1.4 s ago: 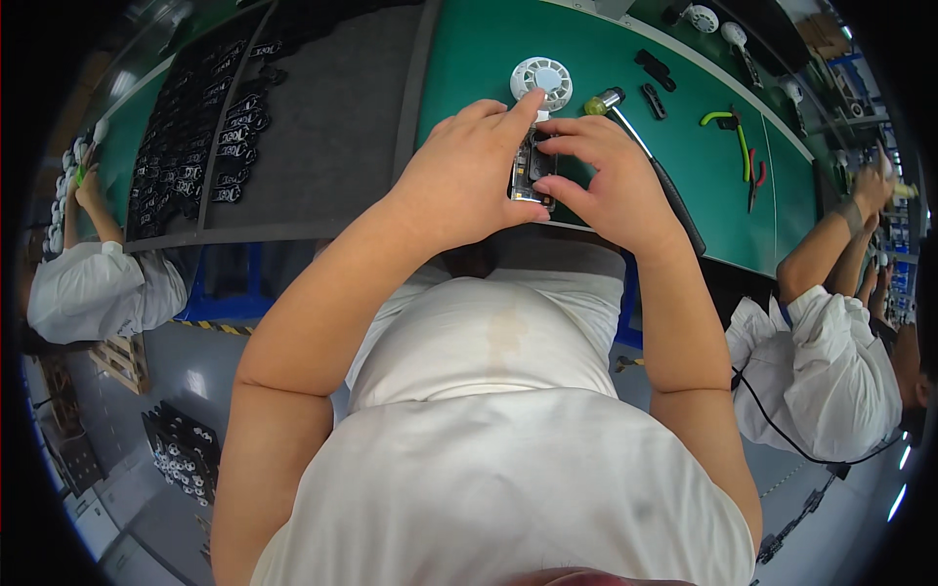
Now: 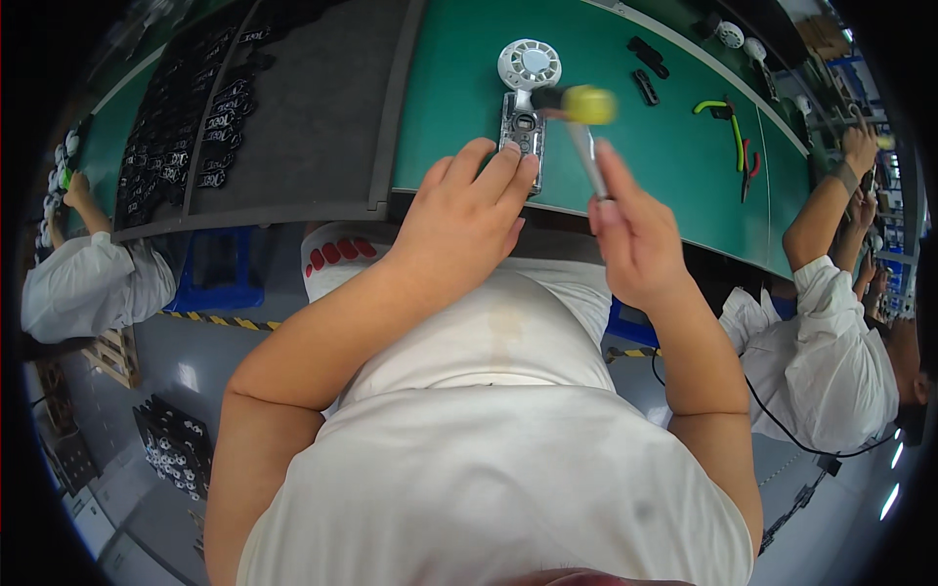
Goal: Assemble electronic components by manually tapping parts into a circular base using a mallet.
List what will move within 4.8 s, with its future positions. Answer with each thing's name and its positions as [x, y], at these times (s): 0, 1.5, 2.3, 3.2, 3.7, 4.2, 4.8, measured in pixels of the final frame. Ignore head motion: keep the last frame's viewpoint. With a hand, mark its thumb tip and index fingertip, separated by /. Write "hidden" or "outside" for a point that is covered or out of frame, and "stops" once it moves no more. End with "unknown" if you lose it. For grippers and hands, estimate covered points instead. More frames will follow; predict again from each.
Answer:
yellow-headed mallet: [589, 164] [640, 149] [593, 150] [597, 191] [642, 193] [647, 148] [641, 138]
handheld fan with grey center: [525, 111] [534, 113] [537, 107] [540, 108] [527, 113] [532, 113] [541, 97]
left hand: [509, 216]/[533, 159] [524, 192]/[523, 140] [525, 193]/[523, 139] [530, 187]/[518, 123] [526, 189]/[509, 119] [525, 196]/[517, 144] [522, 187]/[513, 143]
right hand: [604, 209]/[590, 148] [630, 180]/[626, 130] [600, 187]/[580, 135] [613, 220]/[595, 165] [628, 237]/[620, 166] [644, 177]/[641, 131] [639, 170]/[634, 122]

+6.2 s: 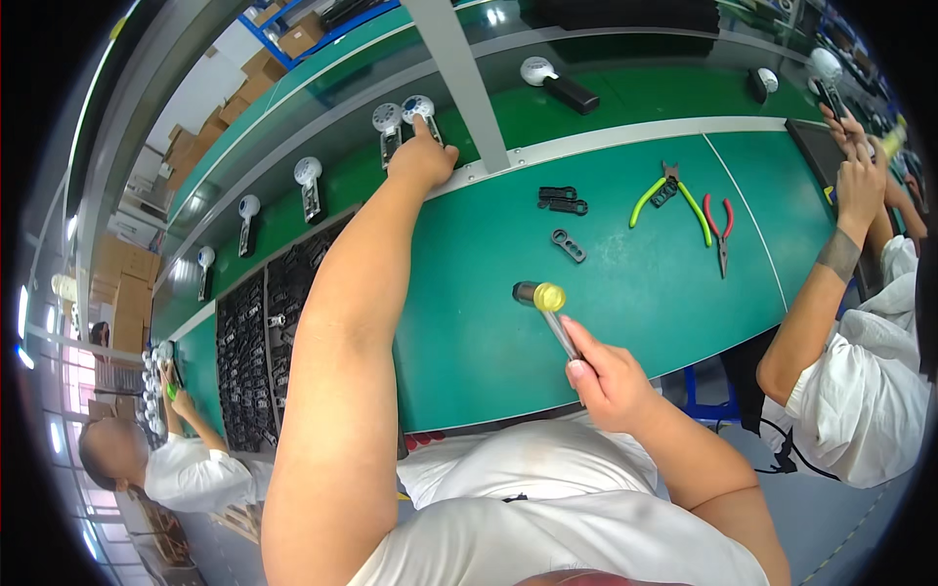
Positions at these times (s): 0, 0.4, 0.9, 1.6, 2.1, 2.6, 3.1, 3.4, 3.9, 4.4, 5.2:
yellow-headed mallet: [567, 343] [562, 343] [548, 330] [450, 388] [450, 388] [450, 388] [450, 388] [450, 388] [450, 388] [450, 388] [444, 431]
handheld fan with blue center: [421, 123] [442, 263] [461, 333] [461, 333] [461, 333] [470, 328] [471, 328] [470, 327] [472, 328] [463, 329] [469, 321]
black plastic cover plate: hidden hidden hidden [350, 339] [432, 374] [481, 355] [475, 361] [474, 359] [474, 361] [460, 359] [468, 360]
left hand: [439, 152]/[405, 123] [451, 327]/[415, 263] [304, 341]/[300, 334] [341, 338]/[346, 338] [410, 363]/[424, 345] [473, 399]/[455, 327] [473, 397]/[443, 322] [473, 398]/[440, 326] [472, 399]/[448, 329] [490, 420]/[477, 380] [492, 415]/[481, 376]
right hand: [576, 368]/[557, 322] [588, 345]/[569, 296] [594, 320]/[577, 291] [484, 357]/[462, 335] [450, 395]/[425, 368] [496, 380]/[481, 351] [489, 379]/[474, 351] [487, 379]/[473, 348] [488, 376]/[473, 351] [523, 345]/[502, 314] [540, 392]/[503, 355]

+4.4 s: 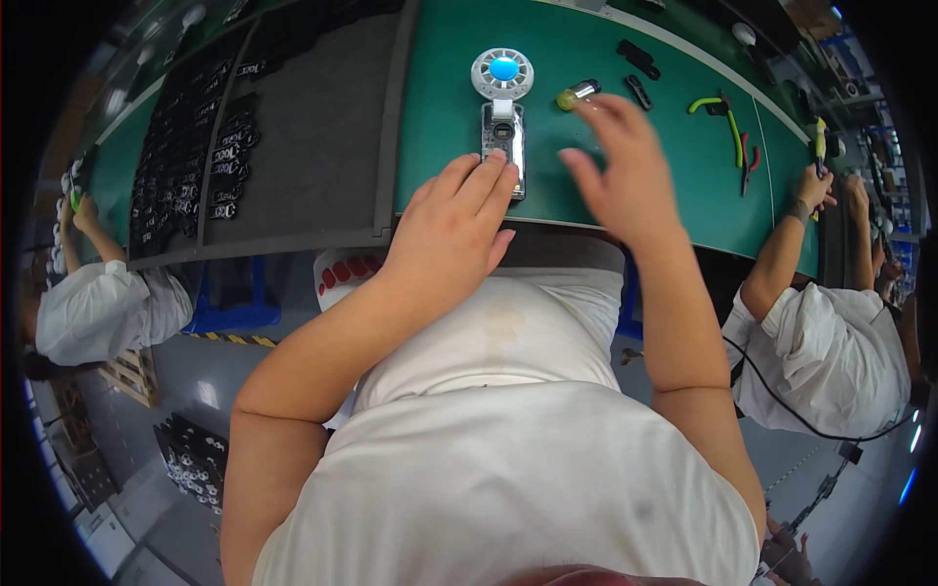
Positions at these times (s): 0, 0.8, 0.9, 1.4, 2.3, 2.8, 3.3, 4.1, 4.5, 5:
yellow-headed mallet: [595, 105] [555, 179] [564, 177] [602, 163] [567, 163] [631, 132] [630, 135] [630, 140] stops
handheld fan with blue center: [503, 120] [510, 117] [507, 120] [509, 125] [508, 125] [511, 118] [523, 118] [538, 106] [537, 5] outside
left hand: [504, 230]/[520, 171] [507, 225]/[525, 169] [504, 224]/[522, 169] [506, 225]/[522, 172] [509, 218]/[520, 163] [503, 203]/[510, 150] [502, 203]/[508, 155] [493, 187]/[507, 141] [498, 79]/[512, 54] outside
right hand: [576, 157]/[573, 115] [590, 208]/[569, 151] [594, 208]/[572, 150] [608, 203]/[593, 152] [583, 192]/[560, 146] [630, 161]/[623, 116] unknown

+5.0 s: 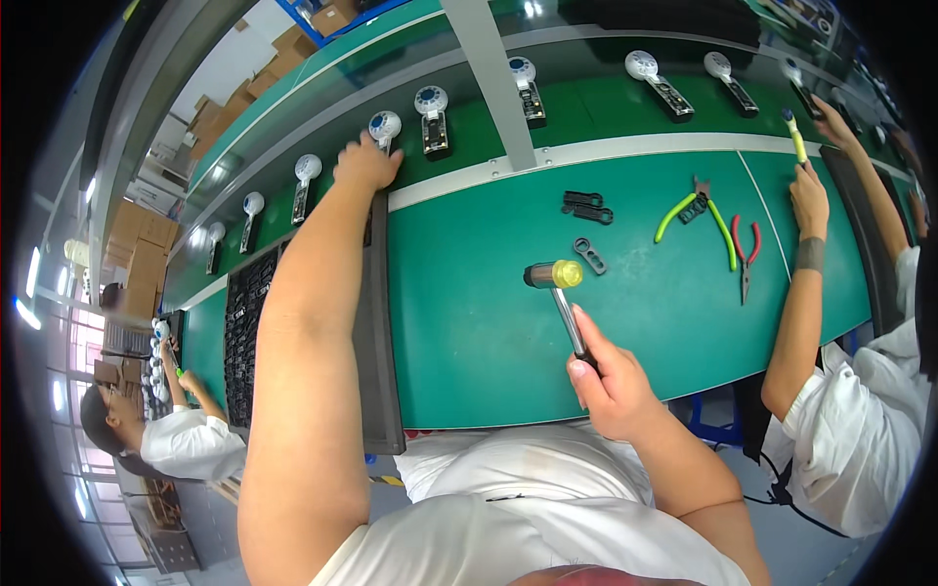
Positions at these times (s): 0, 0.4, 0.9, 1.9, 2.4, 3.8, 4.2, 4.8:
yellow-headed mallet: [573, 331] [595, 321] [571, 319] [546, 377] stops
handheld fan with blue center: [383, 139] [399, 152] [447, 366] [456, 369] stops
left hand: [390, 144]/[362, 126] [416, 185]/[403, 176] [494, 403]/[453, 348] [315, 497]/[324, 463] [156, 540]/[116, 509] unknown
right hand: [585, 366]/[574, 306] [605, 342]/[608, 287] [610, 324]/[589, 277] unknown

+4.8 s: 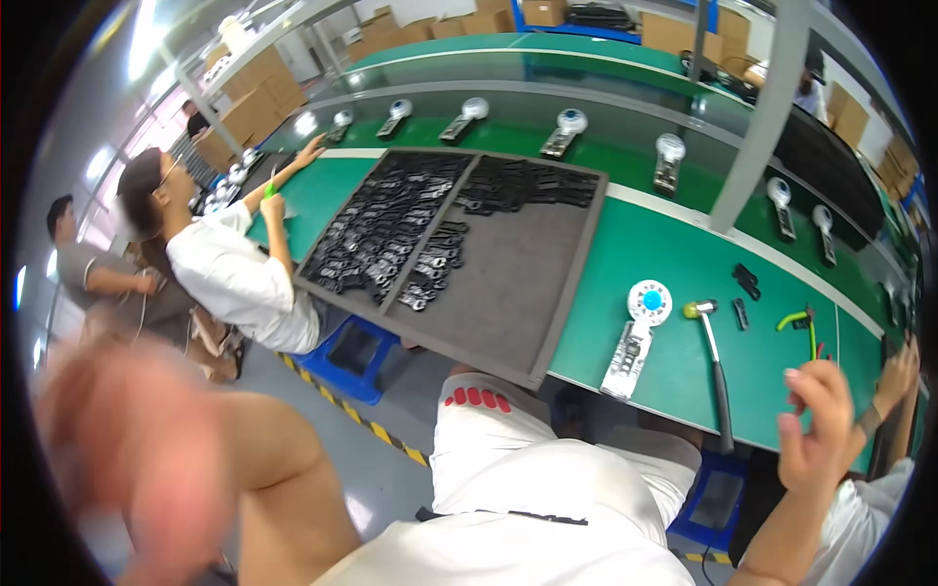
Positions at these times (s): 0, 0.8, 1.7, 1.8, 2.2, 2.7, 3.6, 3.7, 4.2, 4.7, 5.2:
yellow-headed mallet: [717, 366] [723, 358] [710, 354] [710, 354] [710, 354] [710, 354] [710, 354] [710, 354] [710, 354] [710, 354] [683, 392]
black plastic cover plate: hidden [438, 292] [610, 328] [623, 336] [621, 344] [654, 352] [634, 366] [634, 366] [631, 364] [632, 354] [634, 352]
left hand: [185, 406]/[204, 344] [437, 292]/[434, 288] [604, 302]/[606, 309] [618, 308]/[620, 316] [616, 309]/[626, 320] [627, 354]/[635, 330] [615, 389]/[643, 314] [615, 388]/[643, 314] [613, 389]/[640, 316] [606, 419]/[633, 375] [611, 423]/[634, 380]
right hand: [778, 429]/[787, 382] [727, 396]/[728, 374] [628, 371]/[635, 339] [626, 373]/[632, 343] [617, 373]/[628, 346] [643, 382]/[663, 355] [632, 386]/[642, 359] [632, 385]/[640, 359] [633, 383]/[634, 359] [654, 377]/[649, 351] [692, 411]/[688, 379]

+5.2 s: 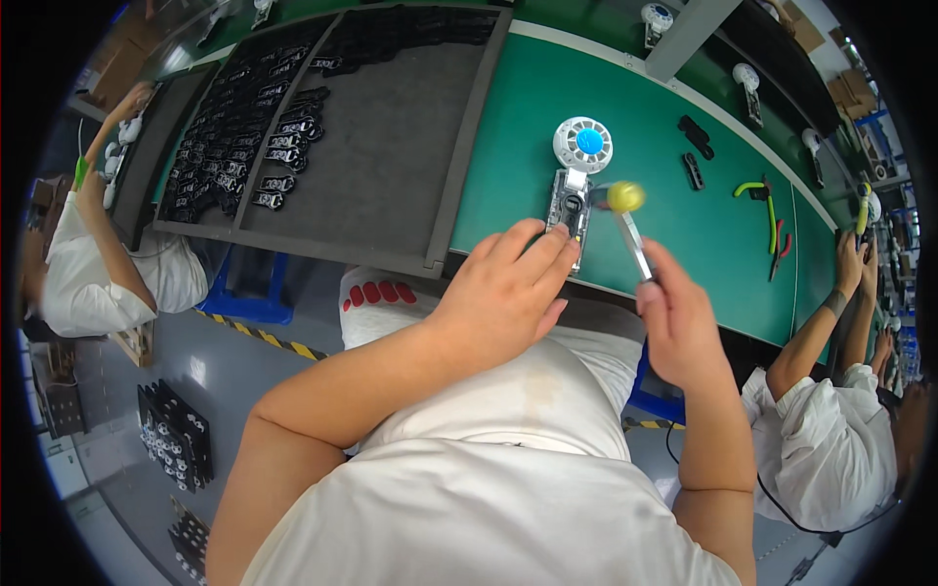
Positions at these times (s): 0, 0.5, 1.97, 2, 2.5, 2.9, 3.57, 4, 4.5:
yellow-headed mallet: [640, 261] [626, 256] [663, 239] [662, 239] [678, 226] [671, 244] [681, 233] [673, 212] [671, 213]
handheld fan with blue center: [575, 188] [572, 185] [587, 190] [585, 190] [607, 168] outside outside stops
handheld fan with blue center: hidden hidden outside outside outside outside outside [574, 169] [574, 198]
left hand: [552, 303]/[576, 248] [552, 297]/[576, 244] [557, 273]/[565, 224] [556, 273]/[564, 225] [557, 246]/[552, 164] [563, 47]/[539, 8] [516, 7]/outside [563, 229]/[541, 143] [314, 144]/[316, 129]
right hand: [653, 283]/[643, 243] [638, 291]/[633, 232] [661, 270]/[657, 222] [661, 270]/[657, 222] [669, 258]/[669, 210] [654, 275]/[659, 227] [661, 271]/[669, 220] [670, 243]/[672, 201] [673, 241]/[675, 204]

